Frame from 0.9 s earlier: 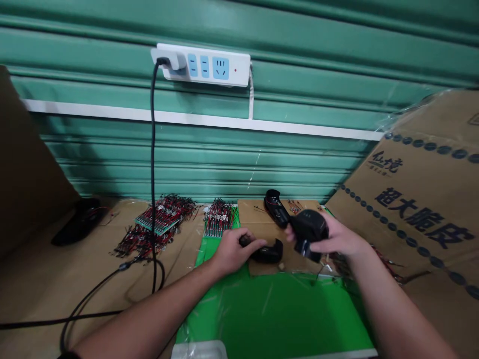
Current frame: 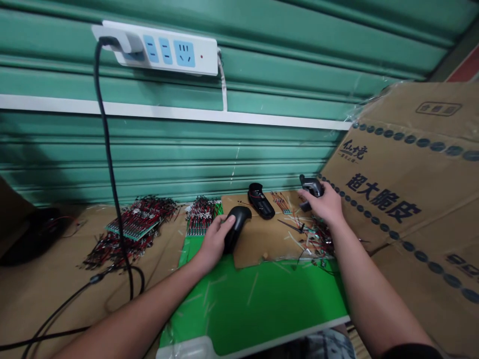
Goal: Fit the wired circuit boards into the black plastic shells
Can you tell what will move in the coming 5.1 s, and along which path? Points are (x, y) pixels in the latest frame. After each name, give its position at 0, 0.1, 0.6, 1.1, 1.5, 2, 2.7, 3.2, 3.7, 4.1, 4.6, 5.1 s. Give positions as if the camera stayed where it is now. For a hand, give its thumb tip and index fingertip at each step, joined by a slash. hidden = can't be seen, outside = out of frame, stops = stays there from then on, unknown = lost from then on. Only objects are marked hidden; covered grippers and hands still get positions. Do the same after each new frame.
black plastic shell: (236, 226) (235, 223) (241, 222) (244, 240) (250, 249) (243, 257) stops
black plastic shell: (311, 187) (313, 187) (297, 195) (287, 204) stops
small circuit board with red and black wires: hidden hidden hidden hidden hidden (255, 212) (240, 221) (237, 224) (237, 225) (228, 212) (233, 215) (241, 222)
left hand: (237, 219)/(234, 223) (245, 229)/(234, 223) (245, 231)/(239, 236) (240, 238)/(240, 240) (243, 241)/(239, 227) (242, 228)/(240, 233) (238, 225)/(236, 231) (240, 228)/(234, 235) (240, 228)/(233, 237) (231, 217)/(227, 225) (236, 221)/(233, 227) (240, 225)/(239, 224)
right hand: (300, 190)/(312, 186) (303, 187)/(311, 187) (286, 197)/(297, 191) unknown

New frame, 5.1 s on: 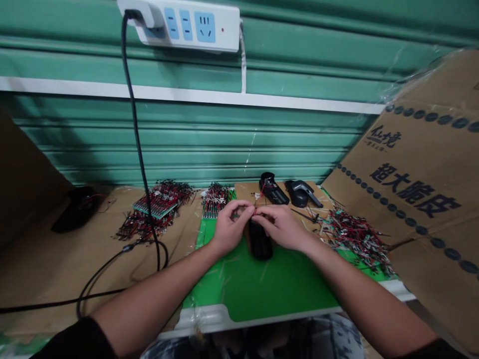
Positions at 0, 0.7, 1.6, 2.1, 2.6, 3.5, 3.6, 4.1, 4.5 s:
black plastic shell: (260, 238) (260, 238) (260, 238) (259, 235) (251, 223) stops
small circuit board with red and black wires: (254, 206) (261, 201) (255, 206) (266, 198) (265, 195) (259, 210) stops
left hand: (254, 209)/(252, 209) (256, 215)/(252, 216) (255, 208)/(250, 213) (264, 226)/(251, 214) (256, 215)/(248, 214) stops
right hand: (254, 216)/(254, 224) (259, 204)/(257, 206) (259, 207)/(256, 207) (268, 202)/(260, 196) (266, 200)/(263, 197) (258, 213)/(253, 210) (258, 213)/(253, 210) (257, 214)/(253, 210) (258, 213)/(258, 206)

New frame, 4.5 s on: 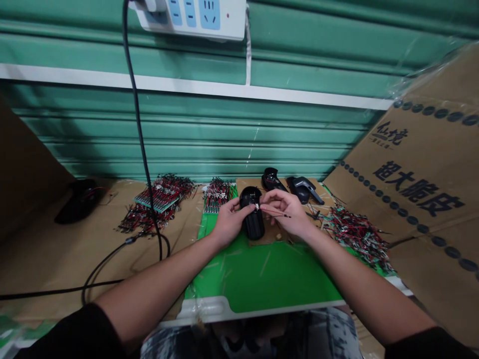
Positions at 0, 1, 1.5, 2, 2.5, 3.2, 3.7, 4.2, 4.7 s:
black plastic shell: (252, 214) (255, 217) (245, 209) (245, 213) (256, 227) (257, 230) (257, 231) (258, 221) (274, 180)
small circuit board with red and black wires: (262, 208) (259, 209) (253, 209) (253, 203) (260, 210) (262, 210) (260, 209) hidden hidden
left hand: (258, 207)/(254, 203) (261, 209)/(255, 210) (249, 203)/(246, 202) (254, 208)/(252, 206) (264, 224)/(263, 214) (263, 218)/(267, 210) (259, 215)/(262, 219) (260, 209)/(262, 205) (256, 207)/(253, 206)
right hand: (260, 208)/(260, 201) (257, 209)/(262, 214) (263, 220)/(261, 201) (268, 199)/(267, 198) (262, 205)/(261, 208) (263, 205)/(264, 209) (265, 204)/(265, 205) (256, 220)/(254, 207) (270, 192)/(272, 171)

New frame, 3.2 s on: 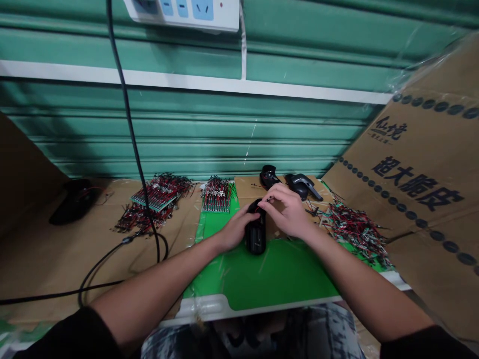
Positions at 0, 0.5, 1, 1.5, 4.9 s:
black plastic shell: (255, 228) (255, 229) (256, 219) (272, 177) hidden
left hand: (261, 216)/(265, 208) (257, 213)/(260, 217) (258, 207)/(260, 203) (254, 205)/(250, 204) (243, 258)/(241, 245)
right hand: (261, 202)/(262, 207) (263, 202)/(263, 203) (253, 218)/(252, 205) (268, 189)/(270, 169) (291, 184)/(287, 177)

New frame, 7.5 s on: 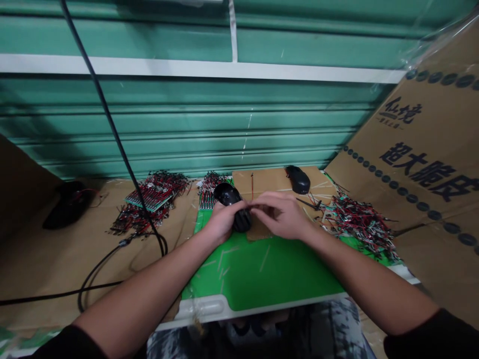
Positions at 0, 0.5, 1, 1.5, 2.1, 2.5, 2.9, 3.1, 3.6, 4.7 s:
black plastic shell: (233, 205) (234, 206) (234, 205) (232, 203) (233, 203) (243, 205) (246, 209) stops
right hand: (255, 207)/(250, 205) (254, 203)/(253, 206) (251, 211)/(253, 206) (252, 206)/(254, 206) (249, 206)/(246, 201) (256, 202)/(251, 193) (255, 204)/(247, 201) (255, 205)/(248, 201) (255, 206)/(248, 203) (251, 205)/(251, 208)

